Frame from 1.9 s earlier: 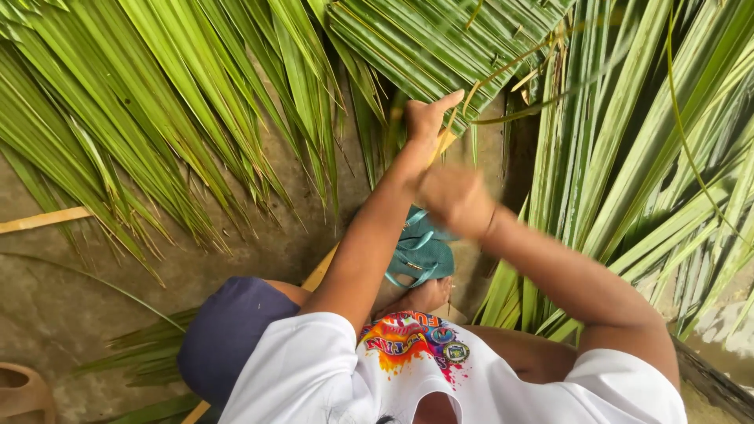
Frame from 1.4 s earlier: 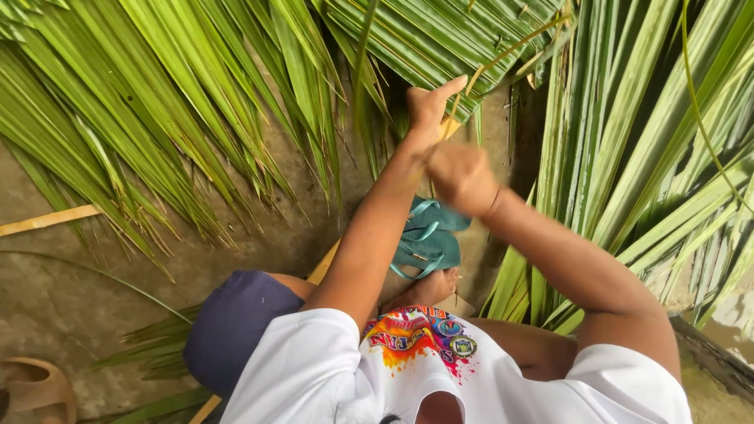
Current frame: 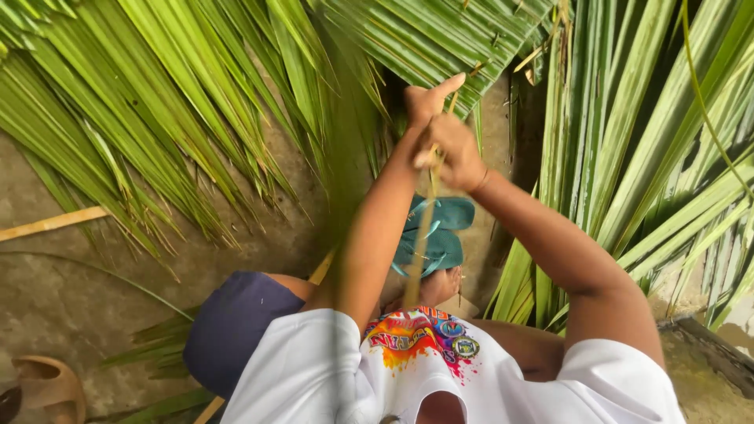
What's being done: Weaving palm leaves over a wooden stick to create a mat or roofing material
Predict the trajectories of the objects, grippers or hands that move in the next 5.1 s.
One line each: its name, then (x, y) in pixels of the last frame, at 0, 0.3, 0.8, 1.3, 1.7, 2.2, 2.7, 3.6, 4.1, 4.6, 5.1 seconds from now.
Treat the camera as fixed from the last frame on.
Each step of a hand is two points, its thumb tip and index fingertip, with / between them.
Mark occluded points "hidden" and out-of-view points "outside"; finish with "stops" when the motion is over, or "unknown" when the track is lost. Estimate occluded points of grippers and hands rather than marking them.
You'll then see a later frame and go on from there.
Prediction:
stitched palm leaf panel on wooden stick: (442, 38) (442, 35) (440, 35) (440, 39) (450, 37) (457, 27) (479, 20) (468, 24) (478, 19) (504, 12) (451, 22)
long thin binding strip: (422, 241) (519, 33) (546, 81) (125, 292) (219, 170) stops
left hand: (456, 78)/(439, 102) (448, 77)/(441, 97) (458, 77)/(436, 107) (448, 108)/(446, 94) (458, 85)/(445, 103) (450, 147)/(440, 148) (470, 146)/(457, 147) (443, 138)/(434, 135) (440, 129)/(426, 149) (446, 138)/(427, 154) (430, 137)/(425, 154)
right hand: (410, 158)/(423, 153) (446, 69)/(443, 100) (419, 144)/(426, 184) (409, 193)/(406, 114) (491, 73)/(490, 76) (492, 63)/(506, 55) (535, 45)/(545, 16) (503, 76)/(512, 63) (488, 90)/(492, 76) (497, 89)/(504, 45) (509, 152)/(564, 99)

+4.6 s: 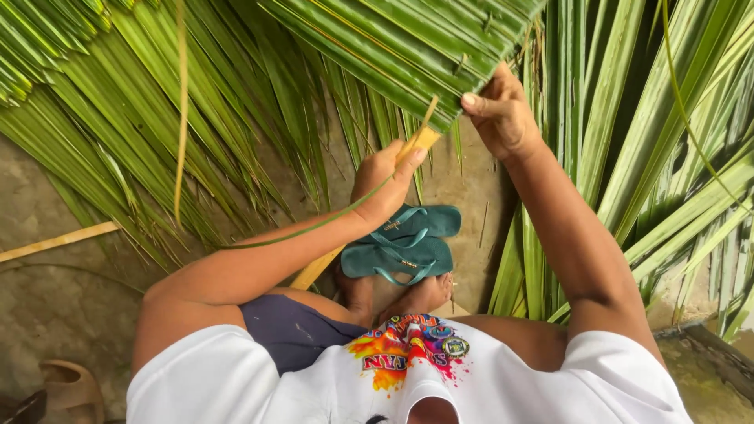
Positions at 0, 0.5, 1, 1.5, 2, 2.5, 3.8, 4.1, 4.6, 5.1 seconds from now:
stitched palm leaf panel on wooden stick: (412, 49) (389, 55) (409, 45) (393, 43) (408, 54) (393, 70) stops
bunch of long palm leaves: (565, 141) (565, 141) (608, 129) (611, 111) (605, 140) (603, 179) stops
pale folded palm leaf: hidden hidden hidden hidden hidden hidden (494, 193) (496, 189) (525, 198) (503, 205)
dark green palm leaf: hidden hidden hidden hidden hidden hidden (584, 154) (576, 160) (574, 174) (542, 160)
left hand: (419, 155)/(405, 171) (414, 153)/(412, 169) (424, 154)/(416, 168) (432, 158)/(421, 171) (425, 169)/(418, 163) (395, 179)/(389, 184) (504, 197)/(492, 207) (502, 183)/(506, 188) (530, 206)/(504, 217) (509, 211)/(503, 220)
right hand: (463, 105)/(465, 63) (497, 161)/(545, 104) (574, 135)/(639, 108) (600, 134)/(641, 119) (604, 133)/(682, 131) (575, 115)/(600, 97) (578, 114)/(594, 114) (598, 112)/(592, 114) (589, 152)/(583, 143) (572, 118)/(569, 114)

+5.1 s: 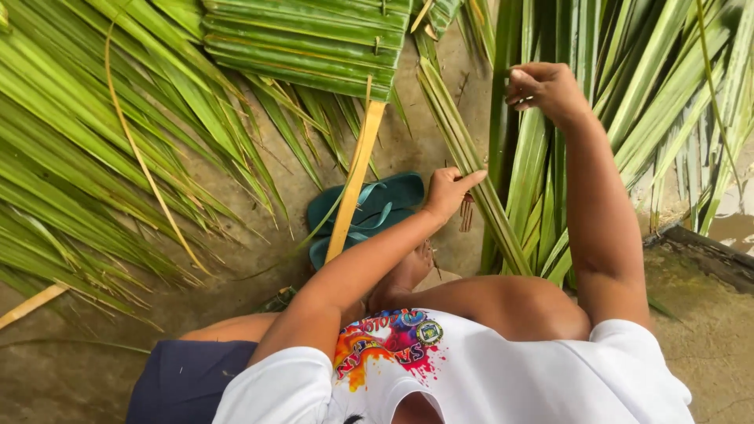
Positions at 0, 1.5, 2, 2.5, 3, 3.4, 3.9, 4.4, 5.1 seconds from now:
pale folded palm leaf: (474, 171) (474, 143) (505, 125) (495, 136) (509, 131) (494, 226) (441, 198) (382, 125) (371, 131)
dark green palm leaf: (504, 118) (470, 114) (535, 102) (645, 85) (516, 111) (610, 131) (504, 150) (404, 135) (394, 124)
left hand: (481, 175)/(476, 186) (437, 72)/(446, 61) (524, 89)/(519, 57) (496, 103)/(505, 97) (494, 90)/(498, 74) (502, 234)/(503, 233) (417, 185)/(415, 179) (339, 87)/(335, 89) (322, 94)/(324, 101)
right hand: (527, 69)/(523, 65) (541, 26)/(551, 13) unknown

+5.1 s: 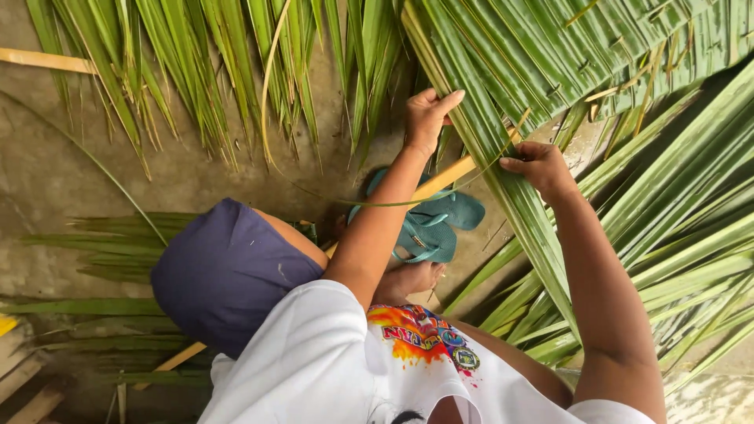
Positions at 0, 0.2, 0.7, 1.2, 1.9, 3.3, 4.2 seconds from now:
stitched palm leaf panel on wooden stick: (536, 49) (536, 49) (536, 49) (536, 49) (536, 49) (525, 84) (536, 65)
pale folded palm leaf: (477, 151) (481, 137) (483, 140) (484, 143) (481, 140) (485, 148) (474, 127)
dark green palm leaf: (501, 159) (499, 139) (502, 144) (504, 146) (500, 141) (512, 152) (498, 123)
left hand: (462, 92)/(453, 97) (454, 89)/(445, 98) (458, 84)/(446, 100) (461, 87)/(452, 96) (525, 121)/(496, 127) (497, 122)/(488, 126) (488, 109)/(494, 111)
right hand: (499, 164)/(509, 158) (507, 154)/(520, 151) (512, 158)/(516, 152) (511, 159)/(514, 158) (509, 152)/(521, 153) (499, 159)/(513, 149) (500, 121)/(503, 126)

